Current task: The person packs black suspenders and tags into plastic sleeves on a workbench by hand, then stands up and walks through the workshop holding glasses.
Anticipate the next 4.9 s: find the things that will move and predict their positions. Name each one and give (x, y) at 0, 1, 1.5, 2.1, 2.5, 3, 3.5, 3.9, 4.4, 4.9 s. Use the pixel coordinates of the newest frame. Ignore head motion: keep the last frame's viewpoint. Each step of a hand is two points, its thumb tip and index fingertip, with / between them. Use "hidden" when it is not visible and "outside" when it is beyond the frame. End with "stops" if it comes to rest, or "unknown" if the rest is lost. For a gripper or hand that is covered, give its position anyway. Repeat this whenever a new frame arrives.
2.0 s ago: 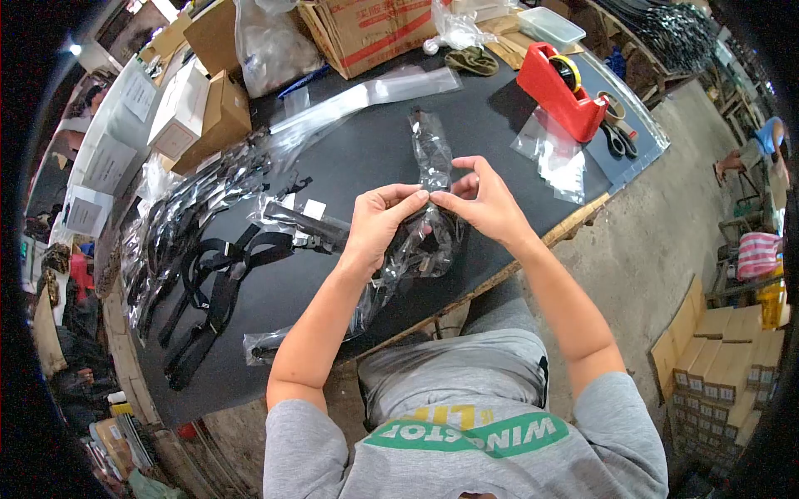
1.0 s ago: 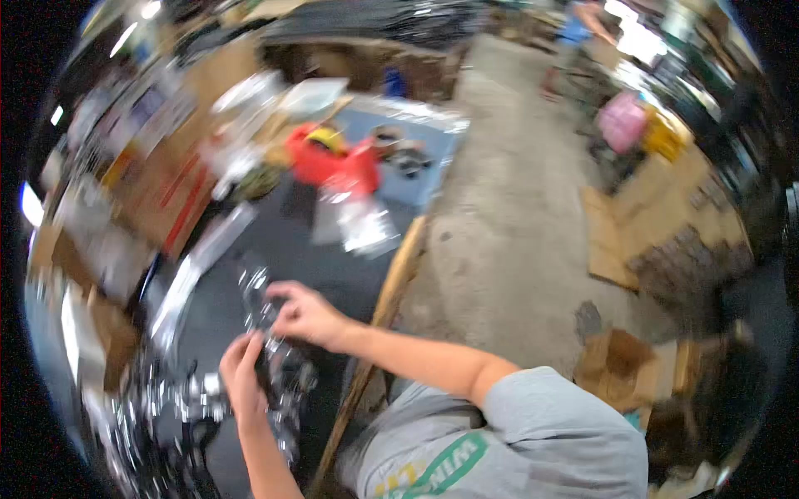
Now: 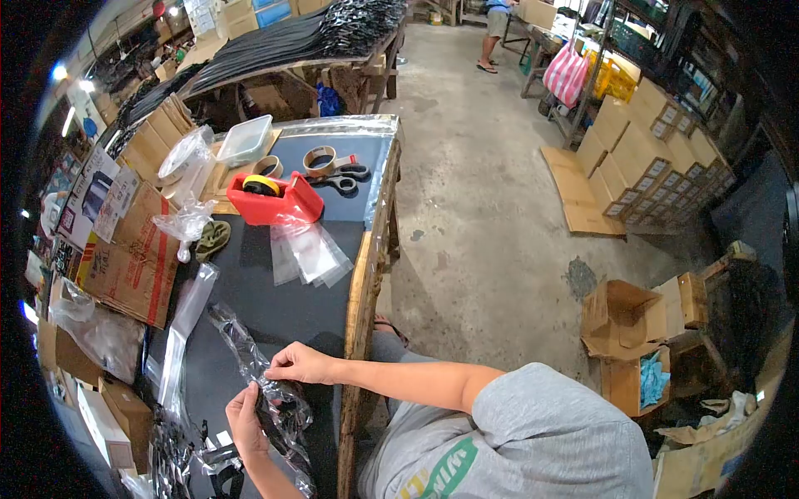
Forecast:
black suspenders in clear plastic sleeves: (286, 414) (284, 418) (293, 408) (313, 356) (282, 373) (293, 359) (285, 360) (279, 355) (296, 338) (249, 324)
left hand: (253, 385)/(262, 387) (251, 387)/(261, 390) (257, 387)/(264, 388) (306, 405)/(273, 391) (315, 442)/(279, 433) (323, 441)/(257, 423) (331, 374)/(239, 340) (308, 397)/(230, 363) (305, 407)/(236, 373) (238, 470)/(167, 423)
right hand: (266, 375)/(278, 384) (266, 374)/(282, 384) (266, 352)/(272, 363) (233, 343)/(229, 332) (230, 262)/(211, 230) (274, 200)/(240, 184) (207, 265)/(167, 256) (178, 208)/(140, 196) (322, 78)/(284, 63) (382, 58)/(347, 34)

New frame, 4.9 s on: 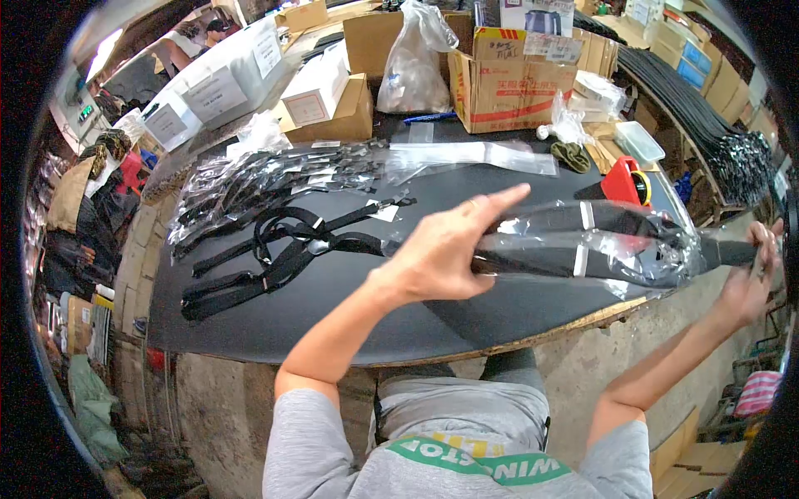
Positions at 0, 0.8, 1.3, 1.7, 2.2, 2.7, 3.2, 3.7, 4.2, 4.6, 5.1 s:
black suspenders in clear plastic sleeves: (599, 243) (412, 260) (397, 250) stops
left hand: (482, 274)/(520, 187) (328, 282)/(333, 209) unknown
right hand: (771, 261)/(773, 228) (539, 222)/(531, 220) (546, 257)/(574, 241) (586, 372)/(598, 362) (498, 463)/(488, 462) unknown

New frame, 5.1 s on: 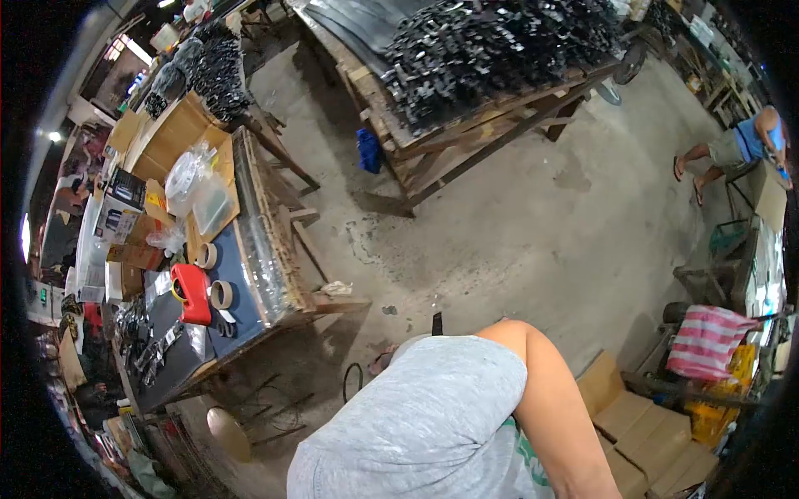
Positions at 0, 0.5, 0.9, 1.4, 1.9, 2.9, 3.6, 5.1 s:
black-framed eyeglasses: hidden hidden hidden hidden (735, 62) (726, 46) (726, 44) (760, 110)

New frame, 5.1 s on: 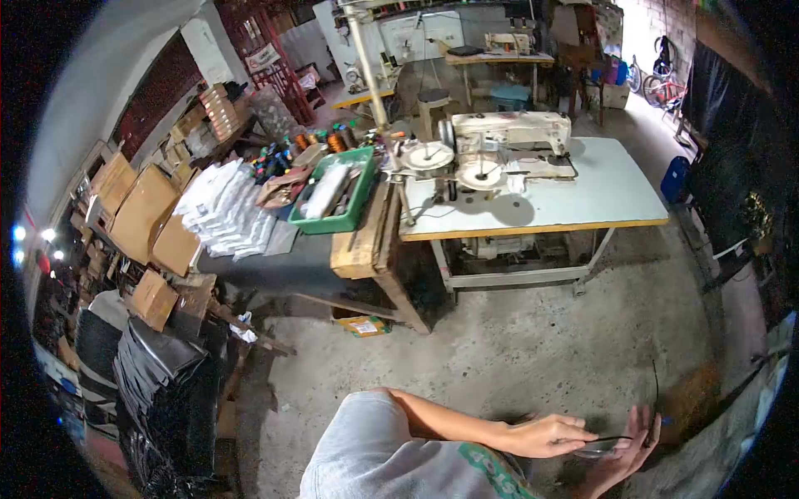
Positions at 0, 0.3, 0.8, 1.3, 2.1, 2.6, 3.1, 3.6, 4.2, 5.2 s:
black-framed eyeglasses: (607, 445) (693, 361) (731, 241) (731, 176) (690, 116) (668, 91) (604, 61) (554, 49) (474, 48) (370, 67)
left hand: (580, 445)/(601, 434) (676, 368)/(686, 359) (722, 246)/(723, 244) (729, 175)/(734, 178) (712, 121)/(711, 124) (652, 78)/(650, 79) (587, 79)/(587, 81) (570, 163)/(574, 167) (475, 130)/(475, 134) (408, 148)/(409, 153)
right hand: (652, 431)/(660, 411) (720, 339)/(716, 336) (745, 223)/(739, 224) (739, 165)/(734, 162) (720, 117)/(718, 118) (673, 89)/(671, 91) (610, 56)/(607, 57) (548, 49)/(551, 49) (471, 47)/(474, 46) (365, 66)/(368, 65)

